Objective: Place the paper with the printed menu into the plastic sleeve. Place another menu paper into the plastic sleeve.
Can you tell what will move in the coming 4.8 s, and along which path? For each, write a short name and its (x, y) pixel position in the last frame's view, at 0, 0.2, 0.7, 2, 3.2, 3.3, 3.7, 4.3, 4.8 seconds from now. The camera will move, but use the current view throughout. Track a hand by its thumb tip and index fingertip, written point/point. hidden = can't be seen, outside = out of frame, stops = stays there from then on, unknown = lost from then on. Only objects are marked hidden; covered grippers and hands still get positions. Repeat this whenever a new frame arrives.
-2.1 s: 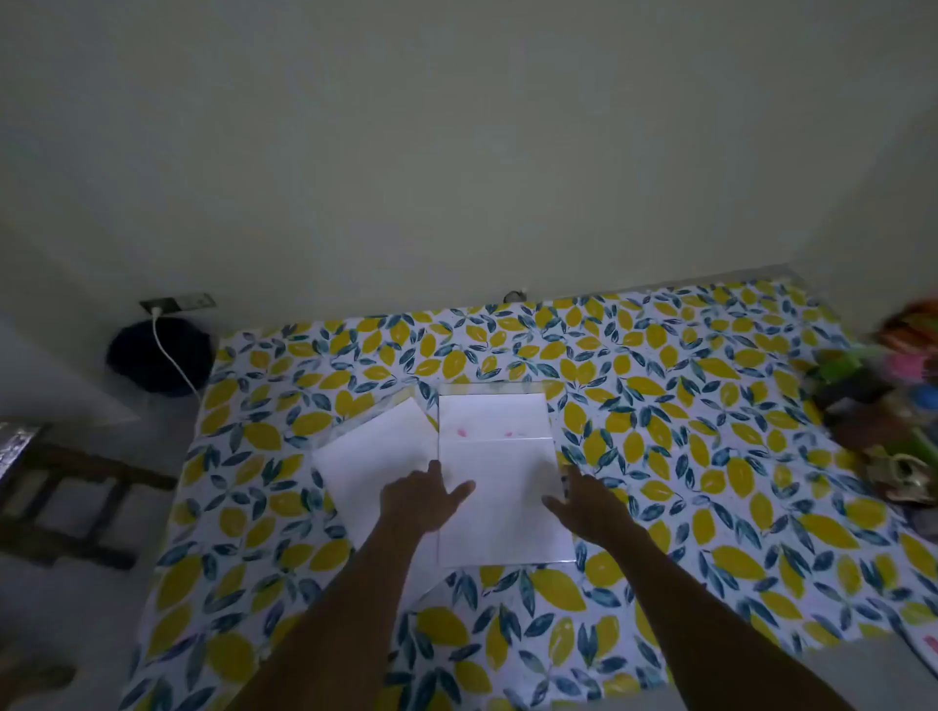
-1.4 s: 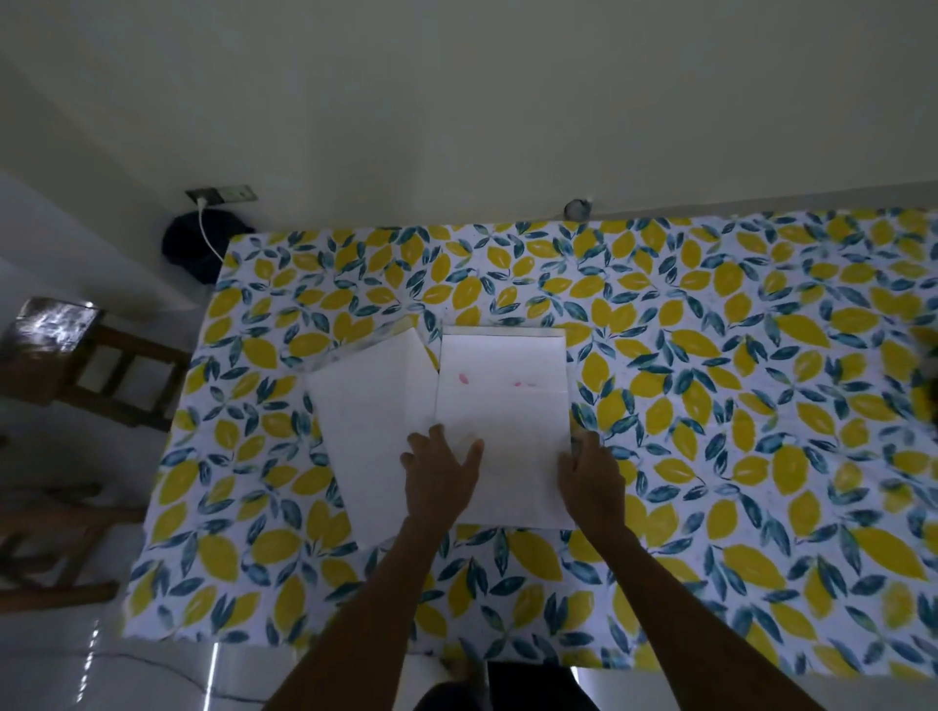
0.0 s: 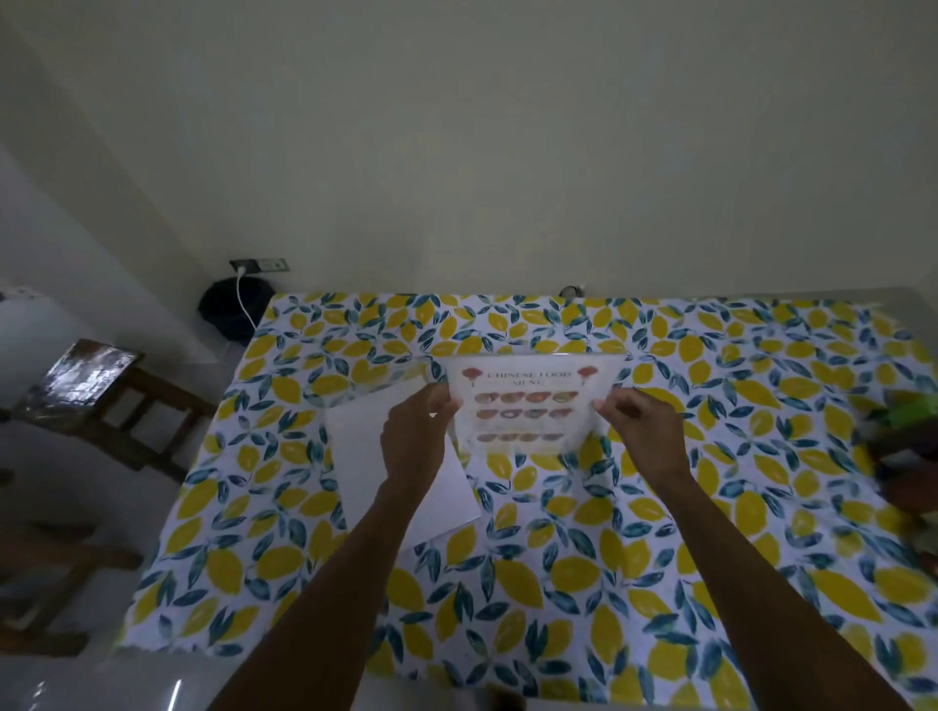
Chinese food menu in clear stand: (528, 405) (524, 385) stops
Thai food menu in clear stand: (393, 463) (393, 463) (393, 463) (389, 468) (341, 431) (342, 418) (346, 393) stops
left hand: (456, 394)/(450, 403) (458, 374)/(451, 379) (458, 375)/(454, 379) (339, 503)/(328, 497) (233, 436)/(246, 443) (242, 412)/(243, 431) (260, 368)/(267, 371) (265, 361)/(268, 359) (270, 372)/(268, 355)
right hand: (599, 404)/(605, 414) (590, 388)/(596, 395) (584, 397)/(590, 408) (445, 498)/(454, 486) (394, 428)/(394, 429) (393, 406)/(395, 414) (401, 367)/(398, 371) (404, 365)/(402, 383) (396, 370)/(410, 355)

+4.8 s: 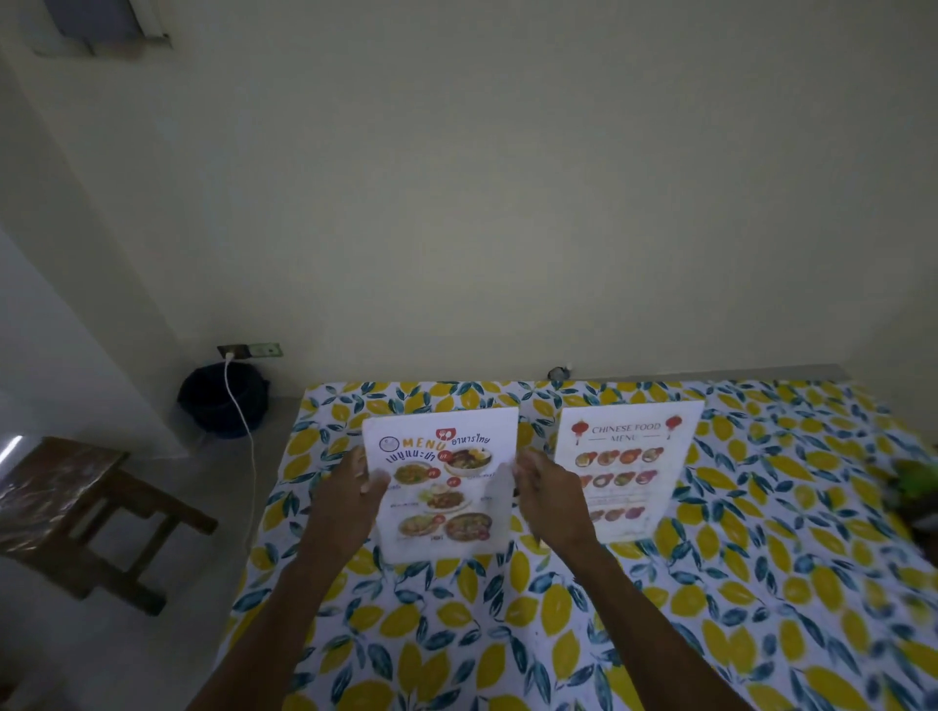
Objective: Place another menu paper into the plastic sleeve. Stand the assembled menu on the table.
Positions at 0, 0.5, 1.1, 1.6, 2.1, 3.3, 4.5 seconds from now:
Chinese food menu in clear stand: (620, 471) (620, 471) (620, 471) (612, 471) (720, 443) (832, 364) (816, 369)
left hand: (386, 473)/(376, 454) (467, 530)/(443, 489) (573, 508)/(547, 479) (569, 488)/(553, 493) (673, 449)/(654, 448) (833, 359)/(815, 364) (859, 394)/(827, 376)
right hand: (517, 464)/(521, 449) (557, 521)/(562, 490) (680, 502)/(678, 477) (673, 486)/(686, 491) (801, 468)/(810, 472) (906, 366)/(913, 370) (925, 387)/(912, 375)

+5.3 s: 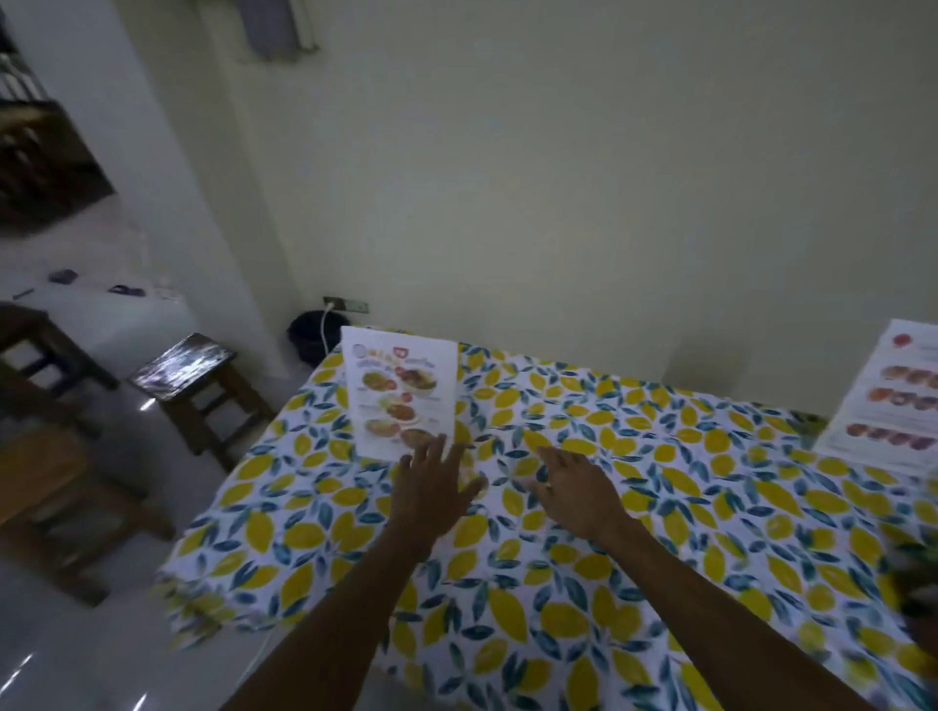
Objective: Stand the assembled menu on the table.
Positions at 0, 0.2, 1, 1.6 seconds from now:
Thai food menu in clear stand: (400, 397) (400, 397) (406, 381) (381, 286)
left hand: (483, 479)/(458, 444) (421, 475)/(396, 443) (368, 387)/(358, 389) (349, 288)/(352, 291)
right hand: (526, 479)/(543, 448) (473, 473)/(490, 443) (453, 402)/(460, 413) (416, 303)/(423, 314)

